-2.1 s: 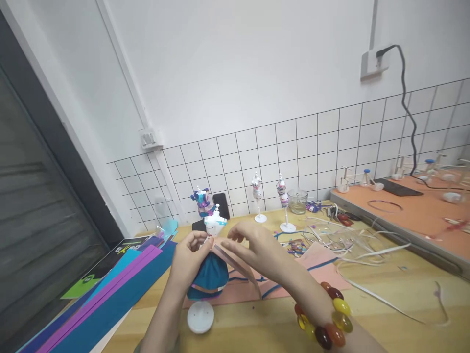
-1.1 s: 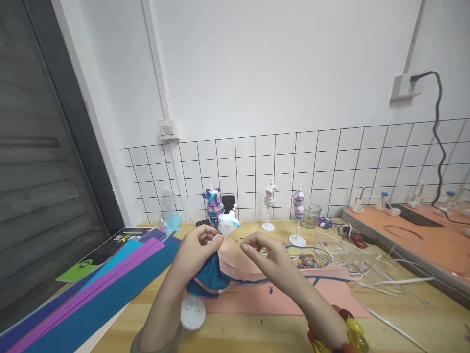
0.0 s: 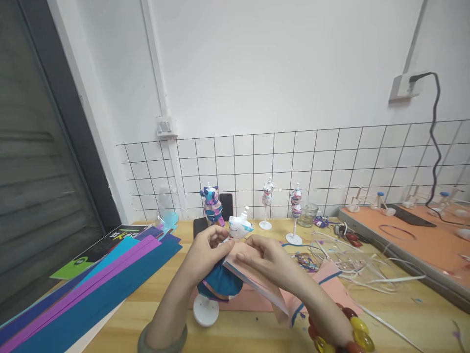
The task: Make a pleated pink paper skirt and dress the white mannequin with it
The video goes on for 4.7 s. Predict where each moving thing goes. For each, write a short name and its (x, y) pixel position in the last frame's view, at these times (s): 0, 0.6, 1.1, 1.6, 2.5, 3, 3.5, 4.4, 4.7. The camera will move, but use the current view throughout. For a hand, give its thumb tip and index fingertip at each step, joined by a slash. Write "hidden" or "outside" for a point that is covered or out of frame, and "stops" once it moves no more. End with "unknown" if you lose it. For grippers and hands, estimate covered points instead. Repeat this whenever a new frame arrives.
white mannequin with teal skirt: (239, 228) (244, 233) (246, 233) (246, 232) (245, 228) (245, 228) (247, 229) (244, 229) (231, 223)
pink paper skirt with blue trim: (263, 284) (270, 286) (273, 286) (271, 284) (266, 281) (267, 279) (268, 277) (266, 277) (266, 290)
left hand: (235, 239)/(232, 237) (244, 259)/(242, 239) (244, 270)/(246, 238) (244, 244)/(243, 239) (240, 241)/(238, 237) (240, 240)/(238, 236) (243, 242)/(240, 237) (242, 241)/(237, 240) (235, 235)/(227, 237)
right hand: (238, 254)/(247, 260) (245, 247)/(248, 255) (247, 244)/(254, 256) (246, 244)/(251, 256) (248, 247)/(241, 251) (248, 245)/(245, 254) (248, 242)/(248, 251) (247, 243)/(247, 250) (241, 253)/(241, 250)

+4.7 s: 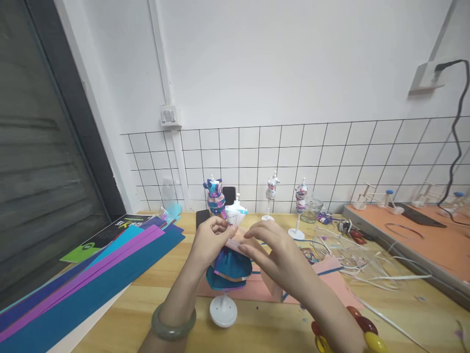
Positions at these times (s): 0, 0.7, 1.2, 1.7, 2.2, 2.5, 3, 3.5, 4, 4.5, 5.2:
white mannequin with teal skirt: (235, 215) (224, 211) (221, 208) (241, 224) (246, 226) (248, 227) (247, 225) (247, 222) (243, 221) (243, 221) (250, 223)
pink paper skirt with blue trim: (269, 281) (234, 240) (229, 241) (249, 272) (254, 274) (256, 275) (254, 273) (253, 270) (252, 268) (253, 267) (260, 268)
left hand: (239, 227)/(230, 229) (228, 221)/(221, 225) (225, 220)/(219, 223) (240, 238)/(238, 235) (243, 238)/(243, 233) (244, 242)/(245, 233) (243, 239)/(244, 232) (246, 240)/(244, 229) (241, 235)/(240, 227) (240, 237)/(238, 227) (248, 242)/(245, 228)
right hand: (244, 244)/(244, 241) (240, 256)/(234, 264) (234, 266)/(226, 269) (244, 240)/(248, 250) (243, 242)/(255, 254) (243, 241)/(255, 255) (243, 238)/(248, 250) (244, 236)/(248, 248) (243, 242)/(249, 249) (248, 243)/(252, 255) (248, 241)/(248, 250)

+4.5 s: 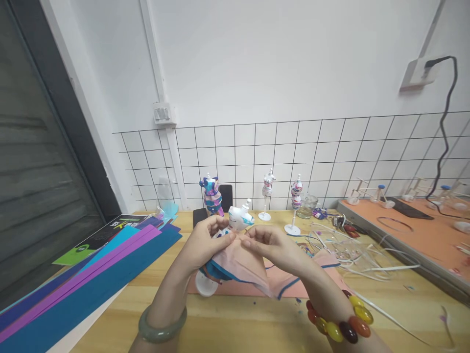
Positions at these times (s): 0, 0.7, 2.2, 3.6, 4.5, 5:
pink paper skirt with blue trim: (250, 264) (256, 265) (256, 263) (248, 267) (255, 272) (251, 270)
left hand: (236, 234)/(234, 225) (244, 239)/(242, 225) (244, 233)/(231, 235) (238, 234)/(236, 228) (248, 245)/(247, 230) (245, 242)/(243, 229)
right hand: (244, 240)/(248, 252) (244, 238)/(244, 247) (244, 236)/(246, 240) (245, 237)/(244, 244) (247, 242)/(251, 253) (249, 243)/(249, 251)

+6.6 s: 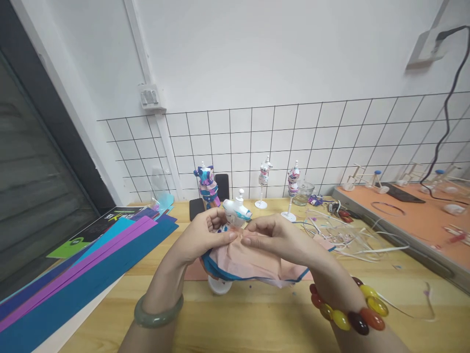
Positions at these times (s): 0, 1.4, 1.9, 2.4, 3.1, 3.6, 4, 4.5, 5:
white mannequin with teal skirt: (236, 214) (245, 220) (241, 213) (244, 216) (244, 215) (245, 215) (246, 217) (248, 219) (245, 216)
left hand: (240, 236)/(241, 215) (246, 240)/(248, 224) (247, 233)/(245, 223) (248, 233)/(250, 232) (246, 231)/(254, 225) (248, 234)/(254, 227) (246, 236)/(255, 227) (249, 237)/(258, 228) (249, 233)/(253, 231)
right hand: (243, 240)/(243, 248) (245, 240)/(256, 250) (244, 238)/(252, 246) (247, 238)/(256, 245) stops

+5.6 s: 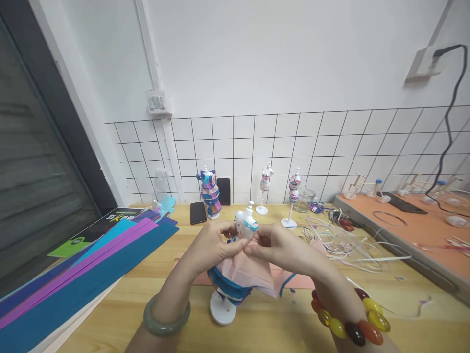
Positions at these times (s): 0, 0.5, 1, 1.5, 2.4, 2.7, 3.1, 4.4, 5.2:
white mannequin with teal skirt: (246, 225) (230, 213) (214, 206) (211, 204) (239, 224) (240, 225) (241, 225) (238, 220) (242, 222)
pink paper skirt with blue trim: (250, 271) (238, 255) (220, 238) (220, 239) (242, 272) (245, 271) (244, 270) (244, 261) (245, 264)
left hand: (245, 241)/(248, 242) (234, 226)/(232, 231) (221, 215)/(210, 228) (218, 214)/(214, 224) (244, 241)/(246, 241) (243, 249)/(246, 242) (242, 248)/(246, 242) (241, 237)/(245, 231) (247, 241)/(249, 237)
right hand: (245, 248)/(255, 256) (244, 243)/(249, 240) (238, 249)/(235, 259) (243, 242)/(236, 243) (244, 245)/(255, 254) (246, 245)/(256, 254) (246, 243)/(256, 252) (248, 238)/(245, 247) (247, 240)/(252, 246)

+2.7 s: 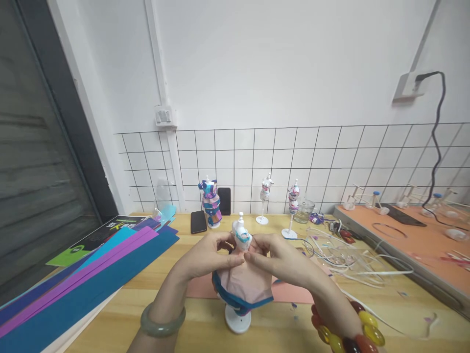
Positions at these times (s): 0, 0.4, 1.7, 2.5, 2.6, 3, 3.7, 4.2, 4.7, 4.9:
pink paper skirt with blue trim: (246, 281) (245, 281) (245, 271) (247, 275) (246, 275) (247, 274) (251, 274) (250, 276) (252, 275) (254, 274)
left hand: (244, 259)/(247, 252) (243, 258)/(247, 252) (242, 247)/(246, 241) (248, 251)/(250, 246) (250, 251)/(250, 246) (250, 250)/(251, 249) (249, 252)/(254, 245) (250, 254)/(256, 243) (249, 249)/(256, 240) (249, 250)/(257, 241)
right hand: (247, 255)/(257, 264) (247, 253)/(257, 262) (249, 248)/(246, 257) (248, 250)/(253, 257) (247, 252)/(254, 260) (249, 250)/(253, 256) (251, 250)/(256, 257) (253, 253)/(257, 259) (253, 255)/(261, 268) (252, 253)/(257, 267)

